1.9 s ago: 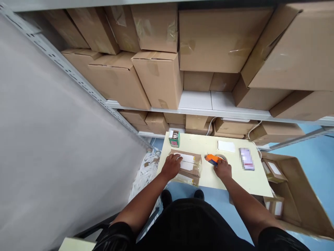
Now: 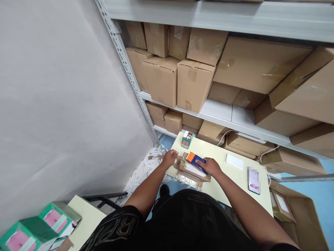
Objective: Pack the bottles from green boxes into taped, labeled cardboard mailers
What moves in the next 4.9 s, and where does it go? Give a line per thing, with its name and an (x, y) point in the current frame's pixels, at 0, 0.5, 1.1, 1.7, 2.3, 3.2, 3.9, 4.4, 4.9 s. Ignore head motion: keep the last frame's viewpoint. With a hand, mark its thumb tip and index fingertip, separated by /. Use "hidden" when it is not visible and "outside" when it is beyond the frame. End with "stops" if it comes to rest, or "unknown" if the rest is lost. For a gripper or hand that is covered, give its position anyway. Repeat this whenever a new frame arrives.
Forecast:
small cardboard mailer with white labels: (192, 172) (190, 172) (192, 173) (194, 170) (196, 168) (197, 169) (197, 170) (200, 170) (203, 165)
orange and blue tape dispenser: (196, 161) (192, 163) (191, 165) (191, 163) (220, 168) (225, 186) (229, 172) stops
left hand: (179, 153)/(179, 156) (173, 158)/(174, 161) (177, 164)/(178, 162) (186, 166)/(188, 154) (187, 167)/(188, 154) (186, 163)/(188, 154) (186, 161)/(187, 158) (186, 167)/(187, 163) (189, 161)/(190, 157)
right hand: (195, 160)/(202, 166) (193, 163)/(198, 165) (191, 165)/(196, 163) (191, 163)/(196, 164) (221, 167)/(228, 173) (222, 178)/(228, 189) (219, 172)/(211, 175) (218, 175)/(214, 179) (221, 170)/(216, 169)

